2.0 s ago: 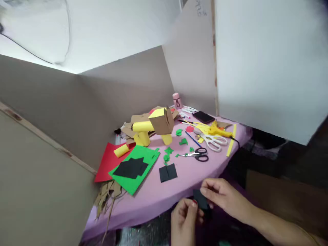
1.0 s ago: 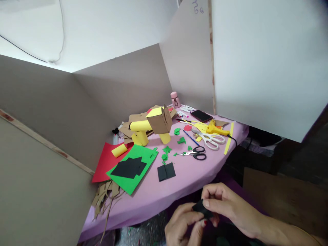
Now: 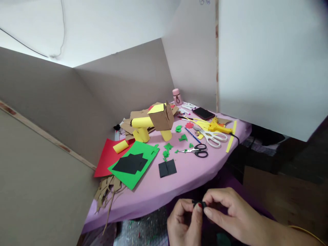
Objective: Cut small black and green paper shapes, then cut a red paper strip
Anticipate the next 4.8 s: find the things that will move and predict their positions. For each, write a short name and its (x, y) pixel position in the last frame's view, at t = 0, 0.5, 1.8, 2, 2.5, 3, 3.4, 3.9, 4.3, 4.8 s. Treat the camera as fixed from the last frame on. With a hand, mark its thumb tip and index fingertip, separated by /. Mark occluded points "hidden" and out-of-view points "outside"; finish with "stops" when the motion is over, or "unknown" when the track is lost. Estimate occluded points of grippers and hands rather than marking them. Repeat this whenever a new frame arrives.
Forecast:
left hand: (200, 206)/(199, 217) (199, 204)/(189, 198) (195, 199)/(196, 215) (194, 197)/(199, 214) (194, 199)/(196, 218) (200, 215)/(204, 217) (199, 219)/(205, 218) (199, 217)/(205, 219) (198, 215)/(204, 216) (198, 207)/(199, 211)
right hand: (203, 211)/(210, 221) (203, 209)/(211, 217) (198, 207)/(208, 216) (199, 198)/(206, 211) (198, 196)/(208, 205) (197, 199)/(206, 208) (199, 202)/(206, 208) (198, 203)/(206, 212) (199, 203)/(207, 213) (200, 202)/(211, 218)

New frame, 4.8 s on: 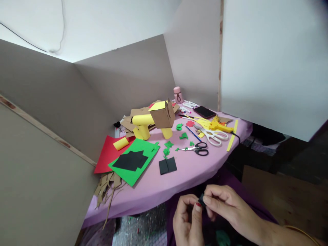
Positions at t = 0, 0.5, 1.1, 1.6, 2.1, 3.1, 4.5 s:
left hand: (199, 204)/(199, 207) (198, 201)/(200, 206) (199, 203)/(198, 197) (200, 208)/(207, 211) (203, 206)/(205, 214) (201, 205)/(202, 213) (195, 199)/(201, 210)

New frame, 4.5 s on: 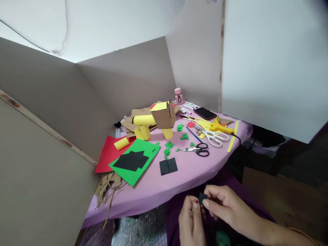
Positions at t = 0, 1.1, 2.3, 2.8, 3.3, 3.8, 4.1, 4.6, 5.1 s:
small folded black paper: (203, 199) (200, 198) (182, 187) (184, 179) (207, 176) (200, 173) (196, 175) (201, 178) (203, 179)
black-handled scissors: (197, 149) (197, 149) (197, 146) (203, 154) (227, 158) (227, 167) (227, 184) (229, 197) (229, 197)
left hand: (196, 199)/(202, 210) (196, 201)/(200, 212) (184, 190)/(184, 200) (184, 182)/(185, 192) (206, 180)/(207, 191) (203, 178)/(203, 187) (199, 180)/(200, 188) (203, 185)/(204, 195) (206, 185)/(207, 196)
right hand: (201, 203)/(210, 212) (199, 202)/(208, 209) (200, 154)/(195, 143) (210, 153)/(201, 155) (210, 179)/(206, 164) (224, 170)/(210, 163) (217, 204)/(211, 191) (218, 212)/(206, 203) (220, 212)/(208, 204)

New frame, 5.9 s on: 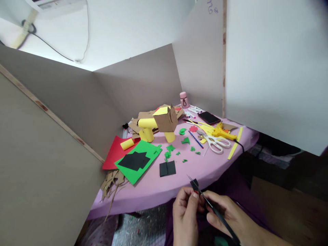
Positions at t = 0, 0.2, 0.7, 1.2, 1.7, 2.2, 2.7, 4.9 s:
small folded black paper: (194, 184) (193, 185) (193, 186) (194, 187) (193, 188) (193, 190) (193, 189) (191, 194)
right hand: (204, 217)/(196, 207) (204, 217)/(199, 213) (204, 219)/(192, 208) (205, 221)/(193, 206) (202, 220)/(194, 210) (202, 223)/(196, 218) (201, 221)/(193, 211) unknown

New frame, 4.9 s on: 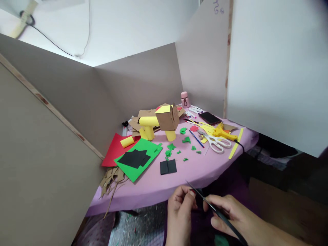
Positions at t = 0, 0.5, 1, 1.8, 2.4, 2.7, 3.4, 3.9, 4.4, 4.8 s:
small folded black paper: (193, 191) (188, 161) (189, 158) (190, 157) (190, 157) (190, 158) (189, 158) (191, 159) (188, 158) (188, 168)
black-handled scissors: hidden (203, 172) (204, 165) (204, 164) (203, 165) (204, 166) (202, 164) (201, 164) (202, 158) (199, 156)
left hand: (192, 191)/(194, 199) (191, 163)/(190, 165) (188, 153)/(190, 159) (192, 158)/(190, 159) (189, 155)/(190, 158) (189, 155)/(190, 159) (191, 158)/(189, 160) (192, 160)/(190, 161) (189, 158)/(188, 160) (188, 167)/(188, 170)

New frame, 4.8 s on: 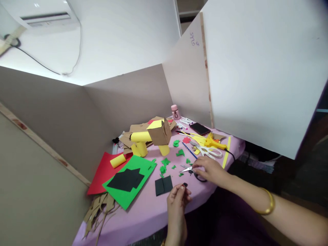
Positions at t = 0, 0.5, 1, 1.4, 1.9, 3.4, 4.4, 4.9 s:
small folded black paper: (185, 185) (194, 194) (197, 198) (198, 197) (196, 199) (198, 205) (198, 214) (197, 216)
left hand: (186, 184)/(186, 187) (197, 195)/(197, 197) (196, 201)/(195, 195) (197, 204)/(198, 197) (197, 198)/(195, 199) (198, 204)/(196, 199) unknown
right hand: (194, 174)/(191, 172) (194, 191)/(194, 195) (197, 197)/(197, 197) (197, 198)/(193, 201) (196, 201)/(195, 205) (201, 206)/(202, 218) (199, 208)/(205, 218) (198, 212)/(201, 223)

